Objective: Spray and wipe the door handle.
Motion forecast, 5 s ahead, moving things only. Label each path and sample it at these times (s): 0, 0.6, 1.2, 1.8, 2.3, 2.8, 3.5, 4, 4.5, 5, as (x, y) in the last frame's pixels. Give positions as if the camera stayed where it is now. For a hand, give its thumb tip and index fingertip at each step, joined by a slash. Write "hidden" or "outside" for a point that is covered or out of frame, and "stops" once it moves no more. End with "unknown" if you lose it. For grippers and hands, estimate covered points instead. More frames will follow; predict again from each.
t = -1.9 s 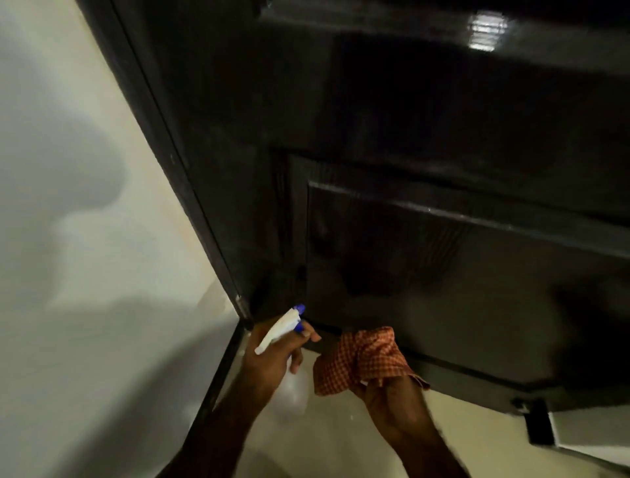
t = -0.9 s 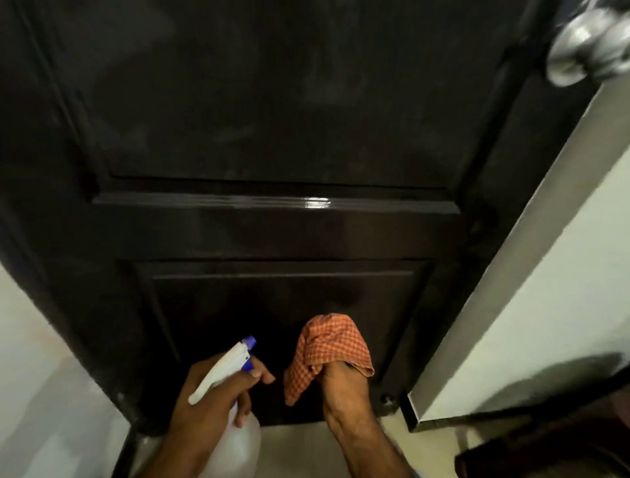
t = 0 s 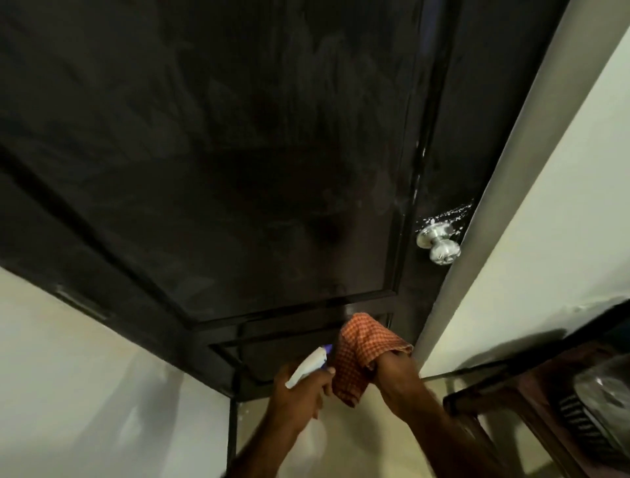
white spray bottle with blue nozzle: (307, 419) (199, 350) (275, 274) (358, 245) (352, 233) (332, 254) (371, 198) (420, 18) outside hidden
orange checkered cloth: (364, 350) (294, 261) (365, 185) (415, 206) (409, 199) (417, 179) (430, 119) outside outside hidden
left hand: (331, 372)/(315, 368) (225, 308)/(225, 314) (296, 226)/(301, 232) (363, 186)/(370, 194) (359, 166)/(364, 176) (345, 176)/(353, 186) (404, 120)/(395, 139) outside unknown
right hand: (337, 363)/(352, 350) (285, 258)/(290, 244) (353, 186)/(369, 155) (413, 198)/(411, 187) (404, 212)/(408, 184) (409, 180)/(411, 156) (433, 169)/(417, 132) outside outside unknown

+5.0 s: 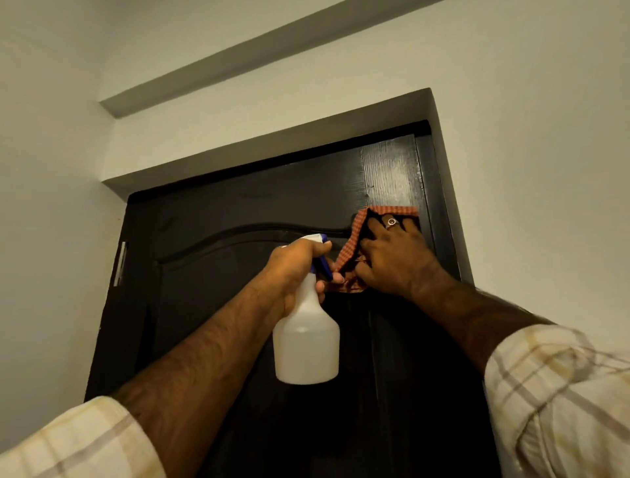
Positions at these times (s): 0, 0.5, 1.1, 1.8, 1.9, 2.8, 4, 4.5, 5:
white spray bottle with blue nozzle: (307, 323) (290, 318) (293, 306) (240, 306) (227, 309) (87, 334) (295, 291) (352, 256) (330, 247)
orange checkered cloth: (366, 232) (375, 232) (367, 237) (350, 259) (333, 258) (159, 281) (382, 201) (412, 232) (388, 155)
left hand: (330, 249)/(335, 267) (316, 253)/(320, 266) (316, 247)/(318, 252) (261, 249)/(267, 255) (247, 251)/(253, 257) (111, 288)/(115, 294) (312, 240)/(318, 245) (379, 205)/(380, 215) (350, 204)/(356, 209)
right hand: (357, 261)/(366, 248) (369, 266)/(381, 253) (354, 271)/(363, 246) (347, 283)/(359, 263) (332, 282)/(344, 261) (147, 296)/(155, 271) (370, 225)/(388, 204) (378, 274)/(395, 248) (371, 176)/(388, 146)

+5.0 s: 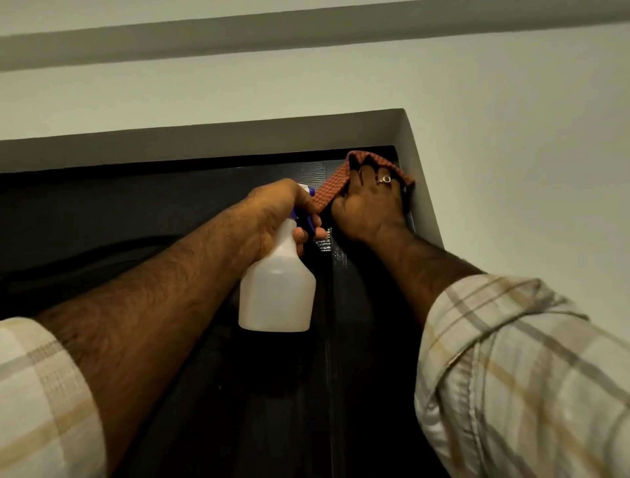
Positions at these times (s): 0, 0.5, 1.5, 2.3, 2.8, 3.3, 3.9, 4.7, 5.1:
white spray bottle with blue nozzle: (281, 271) (244, 256) outside outside (109, 258) (193, 265) (85, 287) (6, 388) outside
orange checkered cloth: (356, 169) (354, 195) (85, 181) (27, 181) (206, 178) (315, 175) (247, 198) (183, 405) (162, 342)
left hand: (312, 217)/(318, 224) (277, 201)/(281, 208) outside outside (137, 209)/(149, 214) (220, 216)/(228, 220) (119, 237)/(128, 239) (63, 318)/(62, 328) (58, 385)/(70, 388)
right hand: (337, 190)/(355, 162) (342, 220)/(363, 201) (67, 197)/(97, 173) outside/(14, 182) (191, 190)/(213, 161) (301, 196)/(325, 178) (227, 222)/(255, 196) (156, 472)/(190, 414) (132, 397)/(157, 347)

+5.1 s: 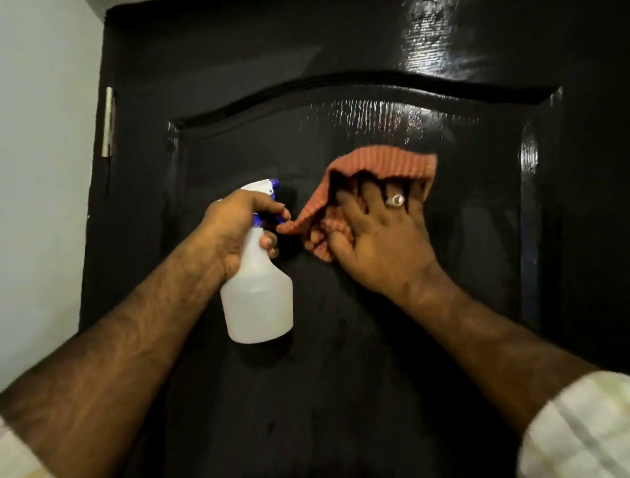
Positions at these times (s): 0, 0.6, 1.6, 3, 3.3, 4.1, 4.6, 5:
white spray bottle with blue nozzle: (256, 277) (194, 349) (64, 354) (85, 193) (95, 176) (155, 191) (279, 216) (391, 340)
orange checkered cloth: (356, 185) (297, 209) (174, 333) (103, 66) (105, 27) (238, 94) (460, 100) (513, 297)
left hand: (280, 215)/(286, 219) (226, 280)/(235, 286) (97, 287)/(110, 291) (97, 141)/(110, 132) (104, 126)/(113, 112) (184, 133)/(193, 136) (309, 152)/(318, 157) (426, 270)/(435, 276)
right hand: (338, 231)/(347, 191) (283, 250)/(292, 210) (180, 376)/(182, 336) (111, 102)/(124, 91) (99, 70)/(101, 36) (228, 137)/(242, 107) (435, 137)/(467, 112) (505, 340)/(513, 308)

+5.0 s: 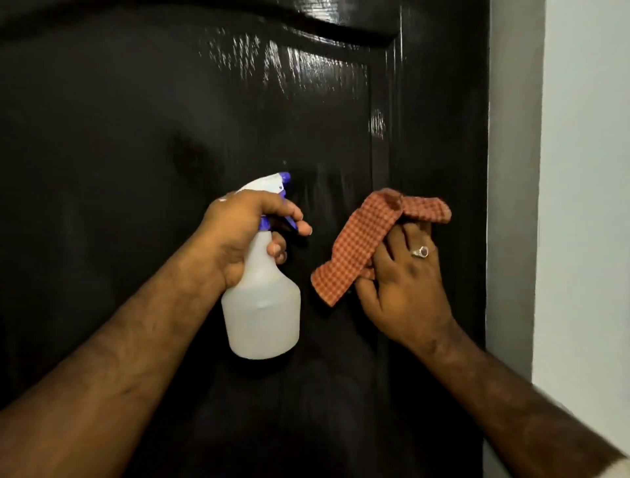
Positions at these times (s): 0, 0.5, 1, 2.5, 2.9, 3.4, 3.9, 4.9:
white spray bottle with blue nozzle: (261, 285) (227, 297) (168, 424) outside outside hidden hidden hidden
orange checkered cloth: (369, 232) (325, 159) (290, 339) outside outside outside hidden hidden
dark wooden door with silver knob: (217, 375) (217, 375) (217, 375) (291, 417) (296, 473) outside outside outside
left hand: (290, 214)/(298, 218) (250, 223)/(257, 227) (208, 343)/(215, 347) outside outside unknown
right hand: (363, 269)/(371, 241) (306, 213)/(316, 176) (281, 390)/(282, 350) outside outside outside unknown

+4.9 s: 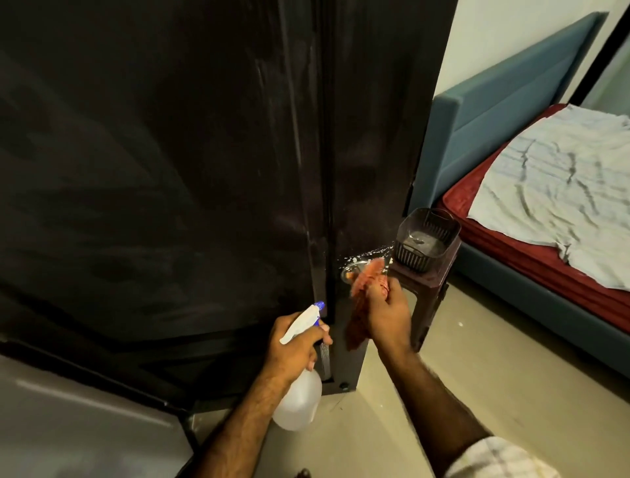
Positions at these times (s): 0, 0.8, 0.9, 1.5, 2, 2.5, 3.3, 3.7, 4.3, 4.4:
white spray bottle with blue nozzle: (298, 379) (304, 355) (301, 346) (286, 312) (311, 297) (307, 288) (292, 275) (298, 282) (292, 279) (290, 280)
orange checkered cloth: (364, 294) (345, 263) (365, 246) (342, 244) (347, 241) (345, 209) (337, 213) (339, 233) (328, 222) (329, 222)
dark wooden door with silver knob: (197, 197) (180, 193) (176, 190) (191, 181) (175, 179) (158, 174) (181, 171) (175, 174) (163, 162) (157, 163)
left hand: (320, 328)/(320, 328) (317, 302)/(319, 304) (313, 294)/(314, 295) (301, 267)/(304, 270) (319, 253)/(312, 255) (311, 244)/(299, 240) (302, 237)/(306, 239) (313, 247)/(315, 251) (302, 242)/(300, 242) (301, 242)/(298, 241)
right hand: (376, 275)/(368, 281) (345, 259)/(360, 251) (341, 270)/(347, 247) (347, 224)/(350, 237) (342, 228)/(340, 223) (326, 228)/(328, 209) (322, 222)/(330, 204) (342, 206)/(324, 211) (331, 196)/(323, 204) (333, 195)/(320, 204)

